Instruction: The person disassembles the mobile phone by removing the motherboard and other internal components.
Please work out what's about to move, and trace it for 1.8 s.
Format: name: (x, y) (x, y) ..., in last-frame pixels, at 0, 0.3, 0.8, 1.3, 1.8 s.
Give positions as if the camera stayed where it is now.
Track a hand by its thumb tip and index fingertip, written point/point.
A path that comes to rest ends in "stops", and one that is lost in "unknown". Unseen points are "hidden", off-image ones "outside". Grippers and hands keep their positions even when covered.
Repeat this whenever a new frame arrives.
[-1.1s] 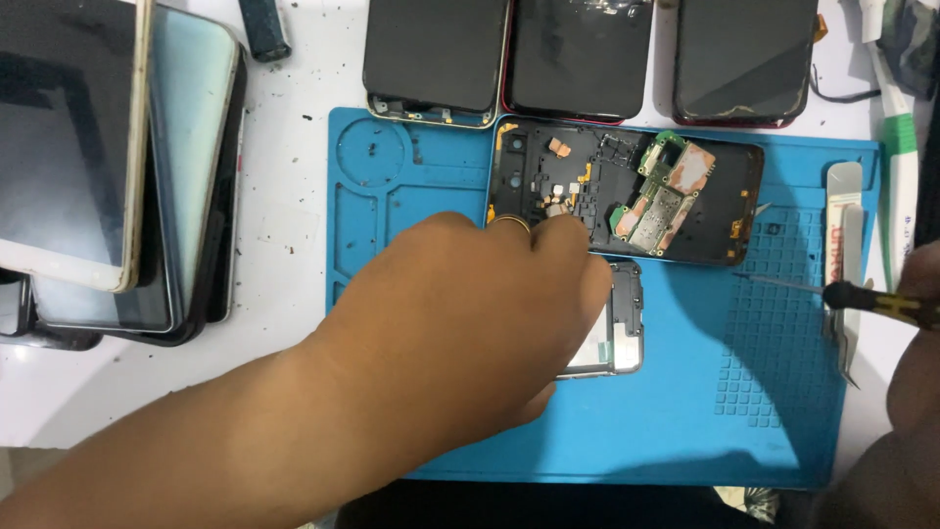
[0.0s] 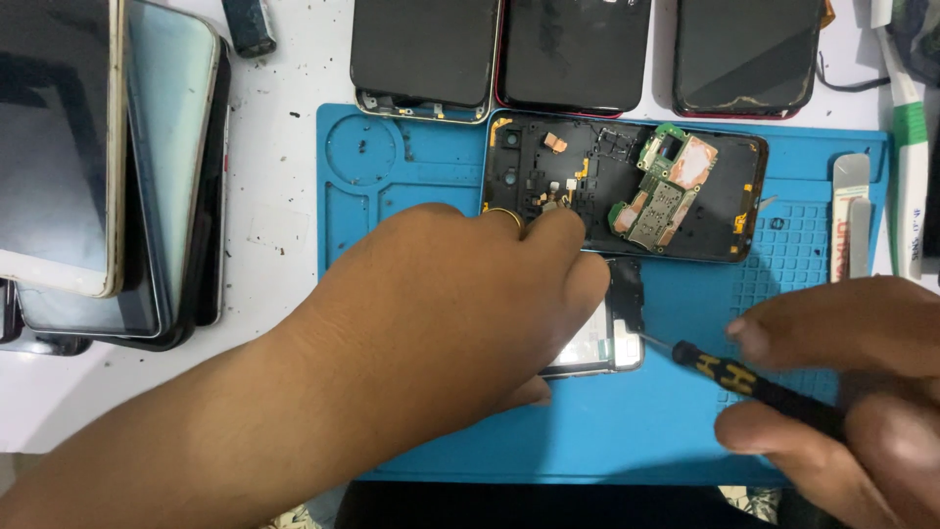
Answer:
black and yellow precision screwdriver: (734, 378) (725, 385) (742, 420) (727, 371) (749, 360)
right hand: (734, 408)/(734, 339) (776, 433)/(736, 348) (758, 447)/(665, 368) (763, 456)/(796, 430) (772, 429)/(873, 402)

